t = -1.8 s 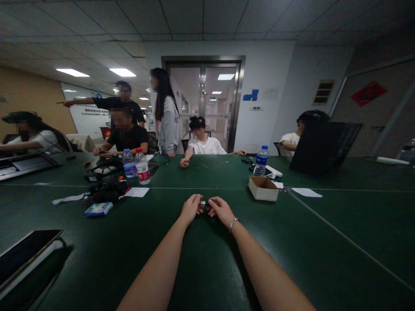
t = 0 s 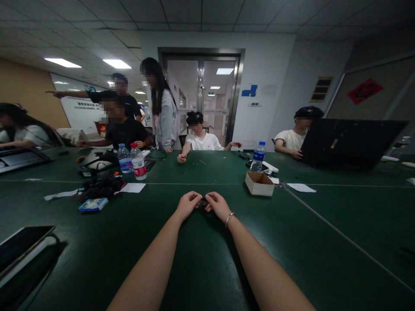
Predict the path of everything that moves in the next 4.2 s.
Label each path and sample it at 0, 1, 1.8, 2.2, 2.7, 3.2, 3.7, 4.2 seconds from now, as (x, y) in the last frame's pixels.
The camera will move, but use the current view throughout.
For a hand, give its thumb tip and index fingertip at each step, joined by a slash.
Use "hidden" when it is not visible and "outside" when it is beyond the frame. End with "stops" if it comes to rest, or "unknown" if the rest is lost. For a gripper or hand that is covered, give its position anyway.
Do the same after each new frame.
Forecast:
left hand: (202, 196)/(202, 198) (201, 196)/(201, 199) (202, 196)/(202, 195) (201, 195)/(202, 194) (203, 198)/(203, 194) (201, 193)/(200, 201) (202, 196)/(201, 189) (201, 194)/(201, 194)

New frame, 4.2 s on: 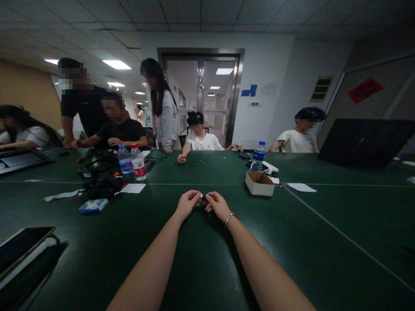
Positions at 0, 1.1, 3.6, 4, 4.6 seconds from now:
right hand: (205, 195)/(206, 196) (201, 204)/(205, 198) unknown

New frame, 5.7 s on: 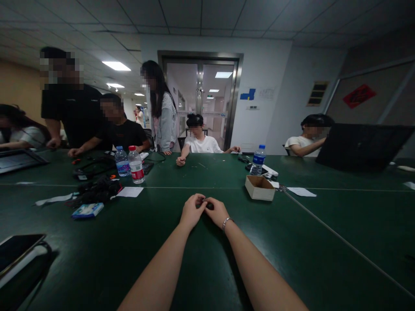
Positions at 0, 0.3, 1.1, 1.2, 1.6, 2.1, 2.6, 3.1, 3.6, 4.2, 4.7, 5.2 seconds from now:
left hand: (205, 203)/(206, 199) (203, 200)/(202, 198) (202, 199)/(200, 196) (203, 199)/(201, 196) (204, 199)/(201, 196) (202, 197)/(200, 196) (202, 197)/(201, 198) (201, 196)/(200, 201) (201, 196)/(199, 204) (203, 201)/(202, 198) stops
right hand: (205, 207)/(202, 203) (204, 207)/(204, 201) (207, 200)/(206, 197) (207, 199)/(207, 197) (208, 198)/(208, 197) (208, 199)/(208, 196) (208, 200)/(207, 196) (207, 201)/(207, 196) (207, 202)/(207, 196) (209, 198)/(208, 198) stops

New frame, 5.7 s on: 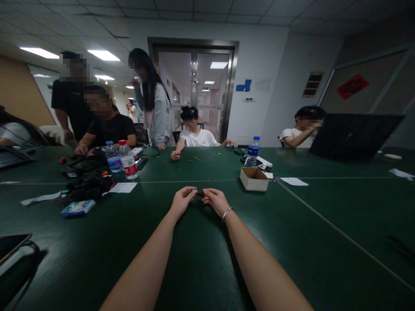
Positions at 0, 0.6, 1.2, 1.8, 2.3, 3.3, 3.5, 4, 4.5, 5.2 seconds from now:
left hand: (197, 192)/(197, 189) (193, 187)/(192, 199) (197, 190)/(196, 191) (195, 188)/(194, 195) (194, 187)/(193, 195) (196, 189)/(195, 190) (198, 192)/(196, 189) (198, 193)/(196, 188) (197, 190)/(196, 191) (197, 191)/(193, 186)

